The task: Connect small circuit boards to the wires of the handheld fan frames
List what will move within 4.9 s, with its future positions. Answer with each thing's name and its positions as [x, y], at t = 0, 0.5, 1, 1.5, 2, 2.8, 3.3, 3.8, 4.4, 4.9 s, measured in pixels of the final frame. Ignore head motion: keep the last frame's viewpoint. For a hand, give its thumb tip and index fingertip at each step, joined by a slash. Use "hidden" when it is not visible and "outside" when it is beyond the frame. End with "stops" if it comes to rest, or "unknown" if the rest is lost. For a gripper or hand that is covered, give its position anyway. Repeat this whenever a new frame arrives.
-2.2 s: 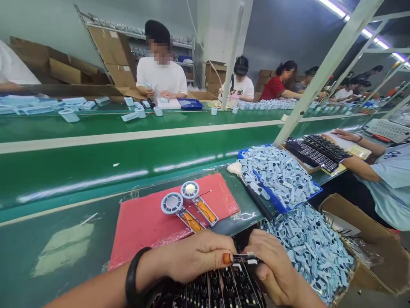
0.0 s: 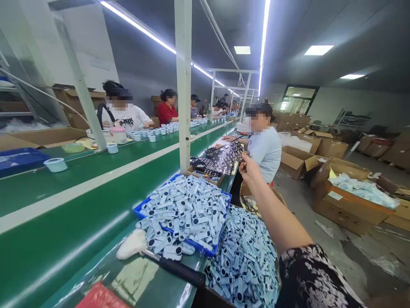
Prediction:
large black circuit board panel: [221, 158] [213, 162] [204, 166] hidden hidden hidden hidden hidden hidden hidden

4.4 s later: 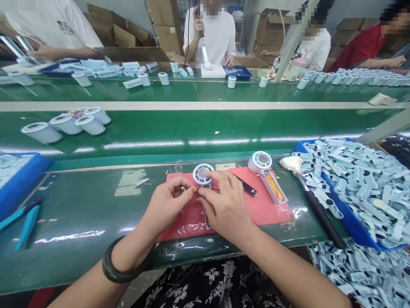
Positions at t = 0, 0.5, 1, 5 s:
small black circuit board: [184, 197] [169, 220] [169, 201] hidden
left hand: [199, 189]/[194, 193] [192, 193]/[188, 197] [176, 195]/[183, 182] outside

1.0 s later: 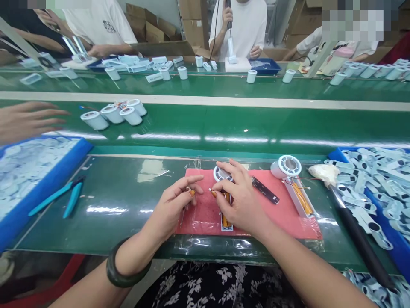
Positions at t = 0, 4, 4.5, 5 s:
small black circuit board: [188, 195] hidden hidden [170, 211]
left hand: [195, 191]/[202, 177] outside outside [193, 214]/[197, 199]

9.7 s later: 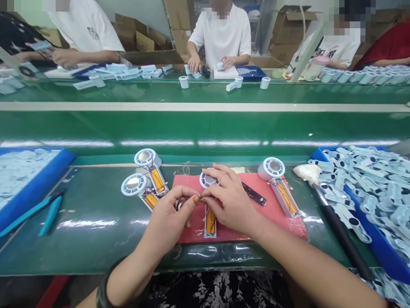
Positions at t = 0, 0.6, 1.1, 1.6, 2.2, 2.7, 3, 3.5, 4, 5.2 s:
small black circuit board: [181, 204] [144, 221] [160, 216] [181, 205] [182, 218] [165, 226] [178, 206] [174, 210] [189, 209] [191, 204]
left hand: [200, 199]/[198, 203] [166, 205]/[162, 190] [173, 206]/[179, 197] [194, 199]/[200, 200] [191, 209]/[186, 186] [170, 224]/[176, 218] [179, 204]/[181, 202] [183, 213]/[178, 208] [195, 202]/[197, 191] [197, 206]/[197, 195]
right hand: [205, 195]/[204, 198] [206, 200]/[203, 198] [205, 198]/[203, 202] [205, 197]/[202, 201] [207, 199]/[203, 204] [207, 201]/[203, 206] [208, 201]/[203, 206] [204, 208]/[202, 209] [210, 200]/[204, 202] [211, 198]/[207, 202]

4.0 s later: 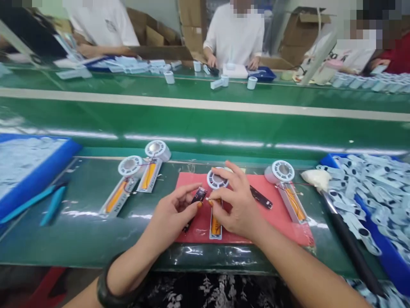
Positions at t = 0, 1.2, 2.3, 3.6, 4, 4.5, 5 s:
small black circuit board: [194, 208] [196, 203] [197, 204] [196, 201] [196, 201] [200, 200] [204, 201]
right hand: [216, 200]/[210, 202] [217, 198]/[213, 202] [217, 199]/[217, 191] [212, 196]/[207, 198] [215, 196]/[211, 199] [216, 195]/[214, 201] [222, 195]/[221, 203]

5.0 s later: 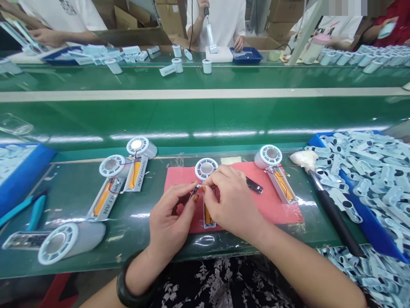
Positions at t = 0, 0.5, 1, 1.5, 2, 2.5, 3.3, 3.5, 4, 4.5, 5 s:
small black circuit board: [192, 194] [193, 197] [194, 189] [192, 193] [186, 202] [188, 189] [188, 188] [187, 188] [183, 191] [185, 192] [188, 194]
left hand: [194, 196]/[197, 186] [197, 196]/[202, 187] [198, 193]/[199, 181] [195, 198]/[200, 188] [188, 208]/[193, 198] [194, 190]/[193, 182] [192, 190]/[190, 181] [192, 191]/[190, 182] [187, 192]/[187, 185] [189, 193]/[189, 186] [192, 198]/[194, 186]
right hand: [210, 186]/[210, 194] [211, 186]/[212, 194] [209, 183]/[206, 186] [208, 185]/[206, 187] [227, 188]/[217, 189] [211, 202]/[207, 201] [206, 194]/[205, 200] [203, 194]/[210, 203] [208, 191]/[203, 194] [218, 183]/[212, 183] [208, 186]/[203, 190]

